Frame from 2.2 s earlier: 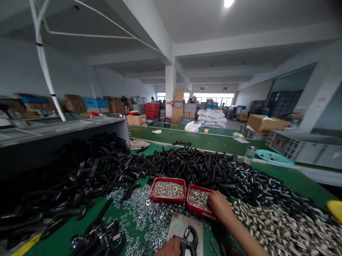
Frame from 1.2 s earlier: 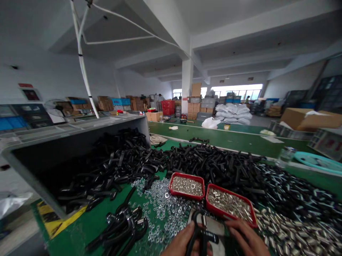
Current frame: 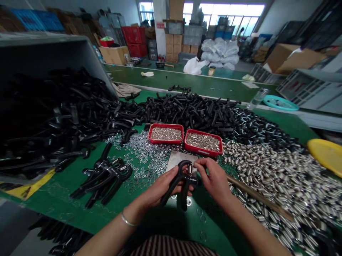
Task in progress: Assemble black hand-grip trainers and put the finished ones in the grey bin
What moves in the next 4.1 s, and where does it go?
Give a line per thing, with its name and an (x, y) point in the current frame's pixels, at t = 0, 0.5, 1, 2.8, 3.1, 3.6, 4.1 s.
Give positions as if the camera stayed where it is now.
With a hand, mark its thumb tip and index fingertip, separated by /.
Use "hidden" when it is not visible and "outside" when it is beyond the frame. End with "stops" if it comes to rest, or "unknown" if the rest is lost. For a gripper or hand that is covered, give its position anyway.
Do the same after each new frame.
black hand-grip trainer: (182, 183) (183, 187) (181, 170) (182, 169) stops
wooden-handled hammer: (249, 191) (249, 191) (249, 191) (229, 169) (224, 178) (219, 175) (217, 173)
left hand: (178, 167)/(189, 168) (180, 167)/(195, 172) (185, 171)/(181, 164) (176, 143)/(176, 146) (183, 154)/(183, 156) (185, 154)/(185, 157) (186, 157)/(185, 159)
right hand: (196, 165)/(195, 167) (194, 165)/(192, 167) (202, 158)/(199, 160) (229, 180)/(225, 181) (218, 179)/(216, 182) (213, 179)/(211, 182) (212, 178)/(209, 179)

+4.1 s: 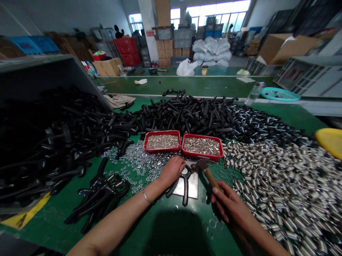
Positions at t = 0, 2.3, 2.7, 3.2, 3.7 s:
black hand-grip trainer: (182, 181) (94, 202) (69, 214) (67, 213) (64, 209)
bunch of black hand-grip trainers: (102, 197) (102, 197) (83, 202) (80, 206) (80, 203)
wooden-handled hammer: (215, 186) (184, 206) stops
left hand: (184, 164)/(184, 167) (95, 207)/(95, 198) (76, 211)/(80, 203) (59, 214)/(70, 205) (68, 207)/(84, 200)
right hand: (213, 188)/(211, 189) (170, 204)/(167, 194) (78, 223)/(87, 202) (85, 211)/(91, 213) (72, 204)/(94, 181)

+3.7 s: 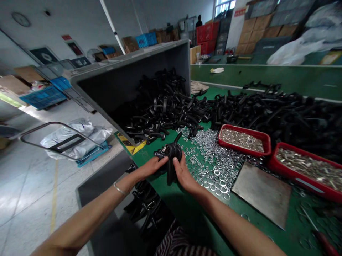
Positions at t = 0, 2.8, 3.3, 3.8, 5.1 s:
bunch of black hand-grip trainers: (168, 159) hidden (125, 193) hidden hidden
right hand: (175, 158)/(180, 148) (140, 240)/(143, 239) (127, 244)/(122, 243) (186, 238)/(179, 232) unknown

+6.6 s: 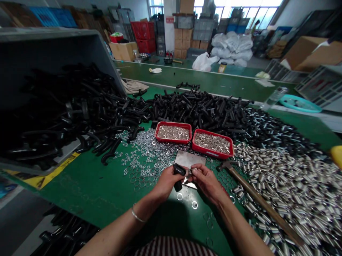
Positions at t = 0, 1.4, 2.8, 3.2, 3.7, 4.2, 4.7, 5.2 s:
black plastic grip handle: (179, 174) (185, 189) (185, 172) (188, 173) (193, 177) (179, 172) (189, 175) (187, 173)
silver coil spring: (188, 174) (190, 173) (181, 157) (182, 154) (189, 157) (174, 154) (188, 155) (185, 154)
left hand: (188, 174)/(188, 171) (197, 185)/(199, 182) (188, 159)/(188, 160) (191, 157)/(189, 160) (196, 161)/(194, 165) (182, 156)/(181, 161) (195, 156)/(195, 160) (193, 157)/(193, 160)
right hand: (194, 171)/(192, 168) (195, 168)/(193, 168) (189, 171)/(187, 166) (239, 150)/(235, 148) (240, 139)/(242, 136) unknown

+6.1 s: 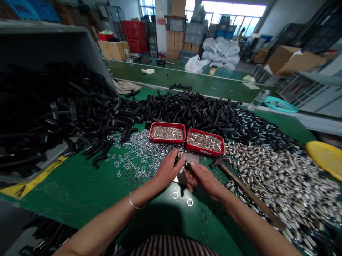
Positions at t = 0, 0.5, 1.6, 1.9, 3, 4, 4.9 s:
wooden-handled hammer: (245, 189) (245, 189) (245, 189) (245, 189) (245, 189) (238, 180) (224, 182)
black plastic grip handle: (183, 175) (180, 174) (182, 175) (185, 175) (186, 174) (178, 168) (178, 168)
silver coil spring: (180, 154) (176, 157) (182, 161) (182, 158) (181, 157) (191, 165) (191, 165)
black-knobbed adjusting screw: (189, 167) (185, 167) (187, 169) (189, 169) (188, 169) (185, 173) (185, 173)
left hand: (186, 159)/(183, 159) (182, 159)/(182, 161) (186, 162)/(185, 163) (187, 159)/(189, 159) (186, 159)/(185, 161) (196, 139)/(196, 140) (183, 154)/(182, 154)
right hand: (190, 164)/(187, 172) (185, 168)/(183, 174) (190, 166)/(184, 180) (192, 163)/(188, 180) (189, 170)/(191, 172) (234, 177)/(232, 175) (219, 182)/(219, 180)

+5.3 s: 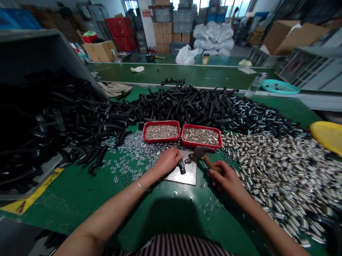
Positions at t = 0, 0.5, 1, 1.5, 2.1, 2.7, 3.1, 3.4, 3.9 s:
wooden-handled hammer: (215, 170) (208, 165) (216, 177) stops
black plastic grip handle: (178, 165) (180, 164) (185, 165) (183, 182) (182, 182) (183, 183) (197, 175) (196, 167) (187, 178)
black plastic grip handle: hidden hidden hidden hidden hidden (113, 123) (188, 176) (186, 170) (170, 175)
silver coil spring: (188, 161) (188, 162) (191, 161) (190, 161) (189, 165) (188, 165) (199, 152) (199, 150) hidden
left hand: (182, 156)/(178, 158) (185, 174)/(182, 152) (191, 173)/(180, 153) (132, 123)/(139, 117) (128, 126)/(135, 126) (113, 125)/(116, 122) (188, 178)/(185, 168) (184, 173)/(184, 154) (176, 154)/(180, 161)
right hand: (211, 171)/(212, 169) (210, 172)/(200, 158) (193, 167)/(188, 168) (185, 163)/(183, 166) (183, 168)/(182, 170) (188, 165)/(186, 172) (202, 150)/(196, 156) (200, 151)/(195, 152) (187, 158)/(189, 163)

